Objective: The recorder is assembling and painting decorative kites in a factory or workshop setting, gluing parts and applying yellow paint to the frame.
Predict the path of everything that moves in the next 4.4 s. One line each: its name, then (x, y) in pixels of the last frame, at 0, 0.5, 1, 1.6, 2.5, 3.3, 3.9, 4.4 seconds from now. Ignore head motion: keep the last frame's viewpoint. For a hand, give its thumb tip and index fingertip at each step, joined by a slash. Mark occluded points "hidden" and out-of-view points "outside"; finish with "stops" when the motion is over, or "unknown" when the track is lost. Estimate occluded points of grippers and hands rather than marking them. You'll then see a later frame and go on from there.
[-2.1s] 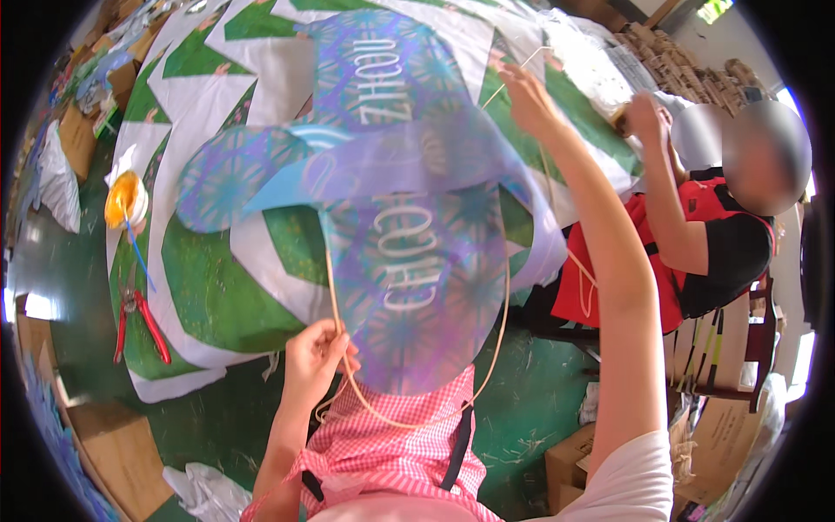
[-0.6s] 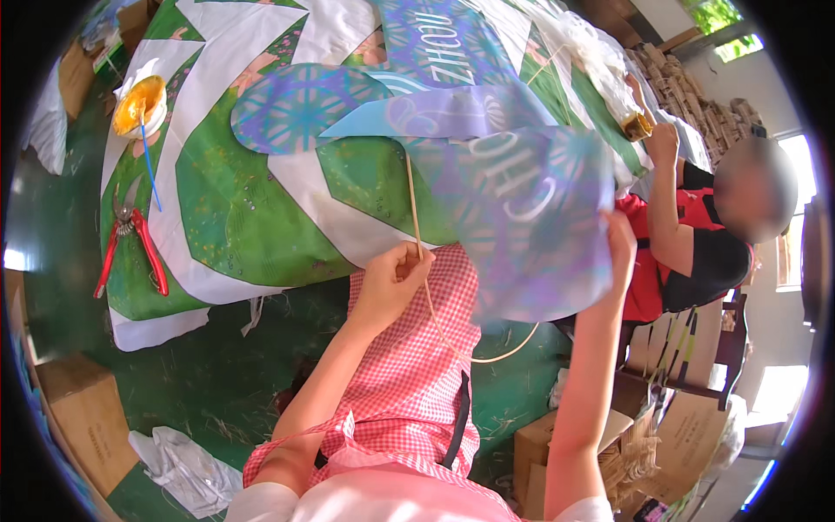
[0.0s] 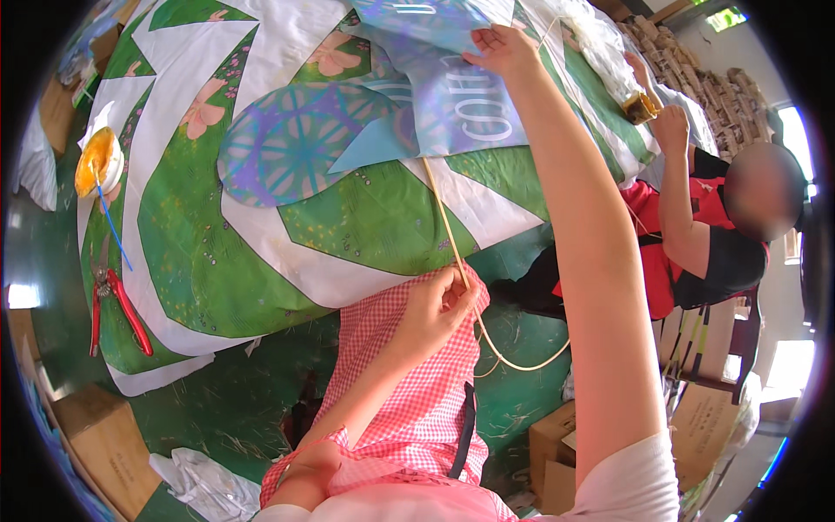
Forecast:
blue and purple patterned kite fabric: (424, 91) (410, 81) (409, 30) (451, 68) stops
blue-handled glue brush: (111, 224) (111, 224) (111, 224) (108, 194) (110, 140) (105, 126) (105, 131) (128, 91)
left hand: (473, 290)/(469, 288) (432, 234)/(430, 224) (430, 147)/(419, 108) (453, 158)/(434, 120) (463, 164)/(443, 123) stops
right hand: (501, 16)/(481, 23) (535, 32)/(505, 30) (332, 92)/(315, 88) (129, 213)/(116, 211) (103, 143)/(110, 142) (97, 133)/(105, 135) (97, 126)/(109, 128) (125, 70)/(132, 88)

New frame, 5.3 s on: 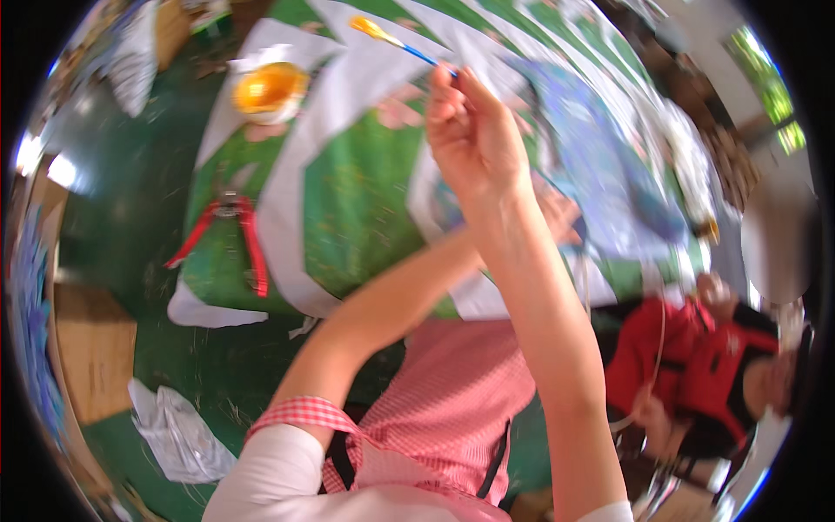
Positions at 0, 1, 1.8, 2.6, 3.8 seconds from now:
blue-handled glue brush: (411, 51) (620, 297) (621, 311) (628, 333) (616, 357)
left hand: (578, 240)/(575, 208) (562, 223)/(577, 200) (563, 224)/(576, 199) unknown
right hand: (473, 69)/(453, 70) (624, 297)/(620, 286) (625, 310)/(621, 304) (629, 331)/(629, 323) (618, 358)/(617, 351)

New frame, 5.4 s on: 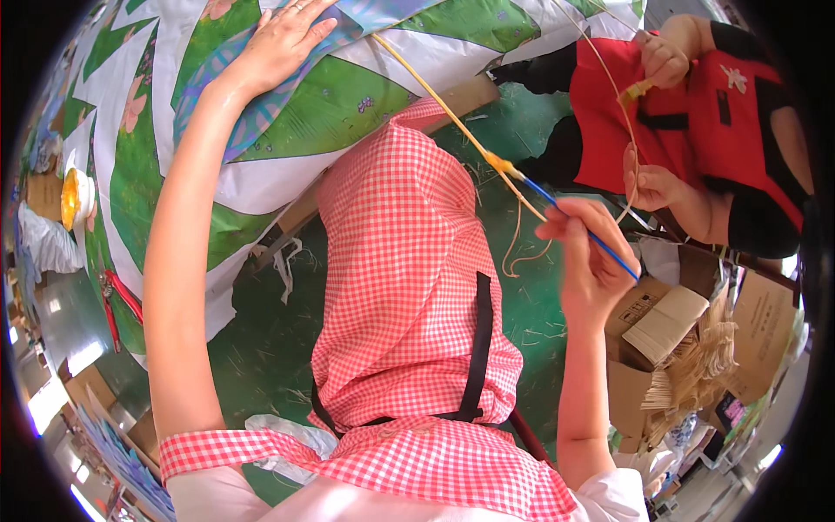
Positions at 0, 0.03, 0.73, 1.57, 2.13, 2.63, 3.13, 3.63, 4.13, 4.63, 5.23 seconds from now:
blue-handled glue brush: (558, 206) (566, 214) (568, 219) (555, 198) (586, 237) (579, 230) (592, 253) (594, 257) (596, 267) (595, 267) (589, 281)
right hand: (577, 221)/(567, 204) (579, 227)/(569, 210) (585, 232)/(575, 218) (576, 219)/(565, 201) (610, 253)/(599, 236) (604, 247)/(593, 228) (612, 276)/(603, 260) (609, 279)/(599, 266) (613, 290)/(606, 273) (620, 289)/(610, 270) (611, 297)/(601, 283)

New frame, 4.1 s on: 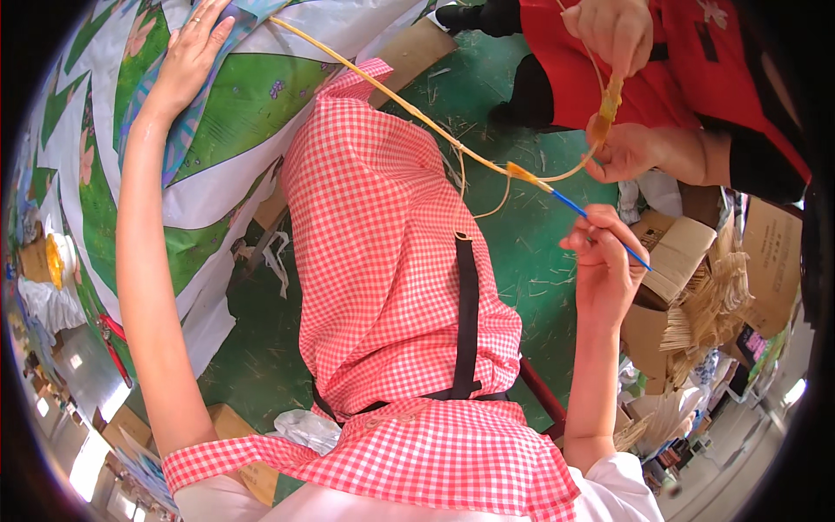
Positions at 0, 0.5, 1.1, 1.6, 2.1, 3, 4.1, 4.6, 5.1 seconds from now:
blue-handled glue brush: (577, 210) (577, 210) (572, 226) (537, 253) (554, 268) (539, 236) (525, 186) (529, 198) (533, 185)
right hand: (602, 234)/(589, 216) (611, 231)/(595, 211) (601, 243)/(587, 227) (562, 262)/(544, 255) (582, 276)/(566, 271) (566, 245)/(550, 239) (547, 204)/(532, 189) (551, 223)/(533, 206) (564, 207)/(547, 195)

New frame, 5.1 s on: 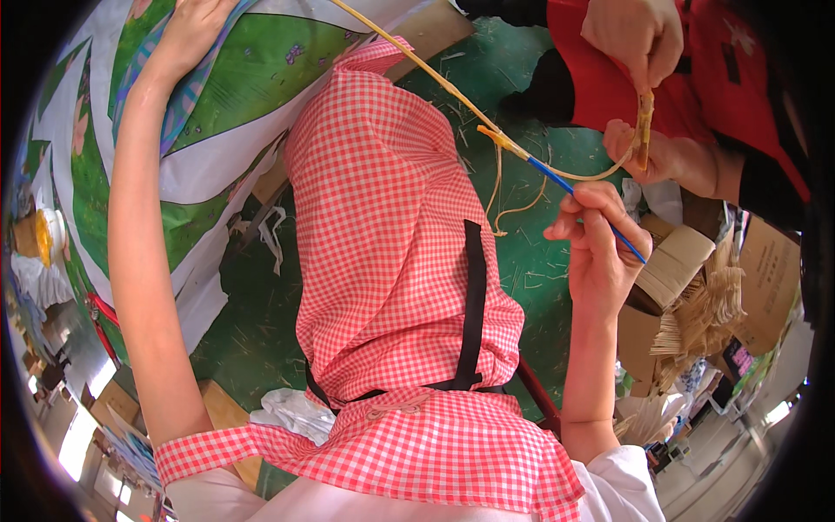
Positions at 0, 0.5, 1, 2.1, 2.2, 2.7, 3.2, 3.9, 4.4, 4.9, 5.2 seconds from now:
blue-handled glue brush: (561, 183) (547, 184) (561, 205) (579, 290) (583, 293) (585, 224) (585, 228) (598, 242) (569, 202) (572, 187) (584, 228)
right hand: (589, 209)/(575, 195) (567, 207)/(552, 189) (580, 241)/(570, 222) (603, 295)/(591, 288) (609, 295)/(596, 287) (616, 245)/(601, 229) (607, 250)/(597, 237) (622, 260)/(613, 247) (601, 223)/(586, 207) (603, 213)/(589, 198) (611, 250)/(599, 236)

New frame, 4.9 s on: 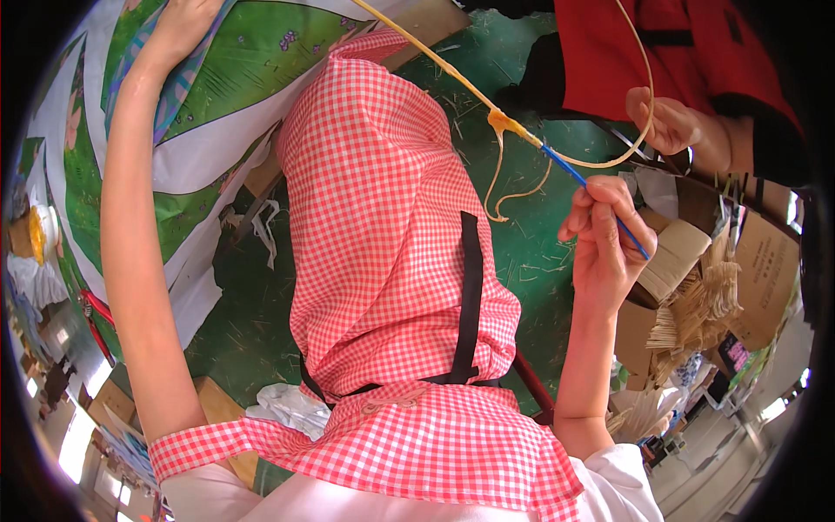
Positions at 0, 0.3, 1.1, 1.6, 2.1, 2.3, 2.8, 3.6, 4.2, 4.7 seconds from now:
blue and purple patterned kite fabric: (219, 23) (219, 23) (219, 23) (219, 23) (219, 23) (219, 23) (219, 23) outside outside hidden
blue-handled glue brush: (571, 174) (583, 216) (565, 258) (574, 265) (577, 274) (555, 262) (585, 240) (53, 254) (63, 256) (63, 256)
right hand: (602, 202)/(588, 186) (611, 240)/(598, 225) (590, 274)/(580, 263) (603, 284)/(591, 273) (602, 296)/(589, 288) (585, 282)/(573, 271) (661, 284)/(638, 246) (82, 243)/(71, 243) outside outside

